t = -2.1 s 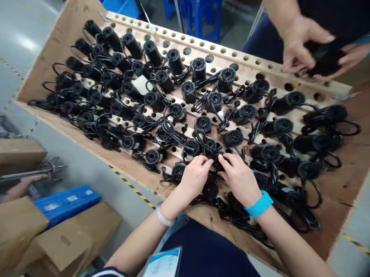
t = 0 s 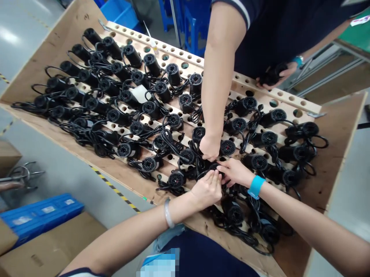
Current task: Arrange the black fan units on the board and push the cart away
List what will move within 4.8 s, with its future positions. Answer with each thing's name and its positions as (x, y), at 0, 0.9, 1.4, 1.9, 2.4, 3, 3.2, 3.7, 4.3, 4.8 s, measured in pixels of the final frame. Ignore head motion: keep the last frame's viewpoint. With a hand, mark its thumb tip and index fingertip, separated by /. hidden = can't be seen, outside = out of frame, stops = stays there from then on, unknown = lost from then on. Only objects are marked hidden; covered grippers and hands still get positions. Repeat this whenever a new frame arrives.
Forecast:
left hand: (217, 185)/(222, 176) (219, 169)/(216, 166) (219, 167)/(217, 166) (211, 166)/(219, 167) (215, 167)/(215, 165) (215, 166)/(214, 165) (220, 172)/(215, 165) (220, 173)/(216, 164) (217, 178)/(217, 164) (216, 181)/(214, 164)

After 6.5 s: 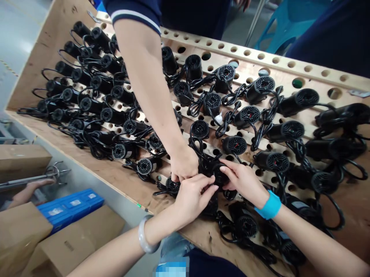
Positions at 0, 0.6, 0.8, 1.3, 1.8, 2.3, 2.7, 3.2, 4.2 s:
left hand: (216, 187)/(218, 182) (212, 194)/(218, 183) (213, 195)/(220, 183) (208, 186)/(209, 167) (212, 180)/(225, 167) (220, 186)/(225, 169) (221, 188)/(225, 169) (219, 190)/(223, 168) (193, 194)/(196, 179)
right hand: (221, 168)/(216, 164) (222, 171)/(220, 164) (222, 171)/(221, 164) (223, 182)/(223, 173) (230, 187)/(220, 173) (222, 187)/(219, 179) (229, 188)/(227, 185) (225, 194)/(219, 191) (228, 205)/(226, 207)

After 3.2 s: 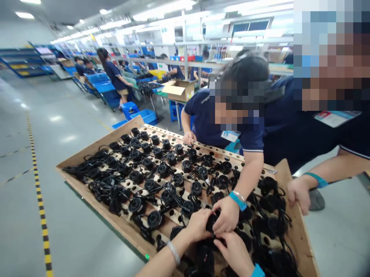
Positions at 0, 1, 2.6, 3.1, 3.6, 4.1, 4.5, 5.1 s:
left hand: (214, 237)/(215, 217) (196, 236)/(197, 225) (198, 240)/(201, 232) (196, 240)/(200, 231) unknown
right hand: (219, 238)/(214, 239) (222, 246)/(221, 250) (217, 254)/(210, 247) (217, 253)/(210, 248) (217, 251)/(209, 240) (219, 247)/(208, 228) (218, 247)/(208, 232) (218, 249)/(212, 238)

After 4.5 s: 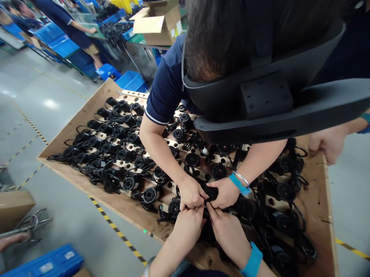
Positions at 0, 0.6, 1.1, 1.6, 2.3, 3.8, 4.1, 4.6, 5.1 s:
left hand: (199, 218)/(201, 202) (206, 227)/(209, 224) (213, 237)/(212, 241) (208, 232)/(211, 232) (207, 231)/(211, 229) (203, 195)/(208, 188) (204, 195)/(209, 186) (205, 190)/(210, 187) (204, 199)/(204, 197)
right hand: (218, 217)/(207, 202) (217, 219)/(211, 209) (218, 218)/(212, 213) (220, 226)/(210, 211) (214, 233)/(210, 210) (219, 211)/(215, 200) (213, 205)/(218, 186) (210, 199)/(212, 184) (211, 198)/(213, 185)

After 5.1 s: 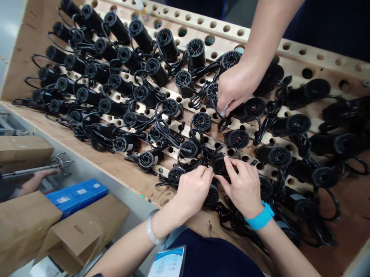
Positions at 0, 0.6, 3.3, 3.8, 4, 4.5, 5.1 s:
left hand: (211, 174)/(210, 170) (213, 182)/(215, 169) (243, 129)/(244, 115) unknown

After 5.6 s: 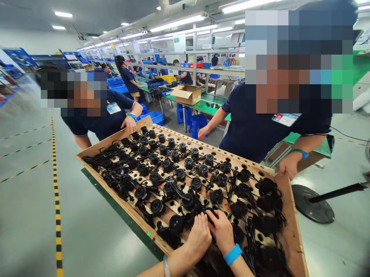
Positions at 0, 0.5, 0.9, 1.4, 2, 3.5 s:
left hand: (206, 228)/(207, 217) (204, 225)/(207, 217) (199, 209)/(200, 209) (202, 209)/(207, 209) (202, 210)/(203, 211) (208, 217)/(213, 211)

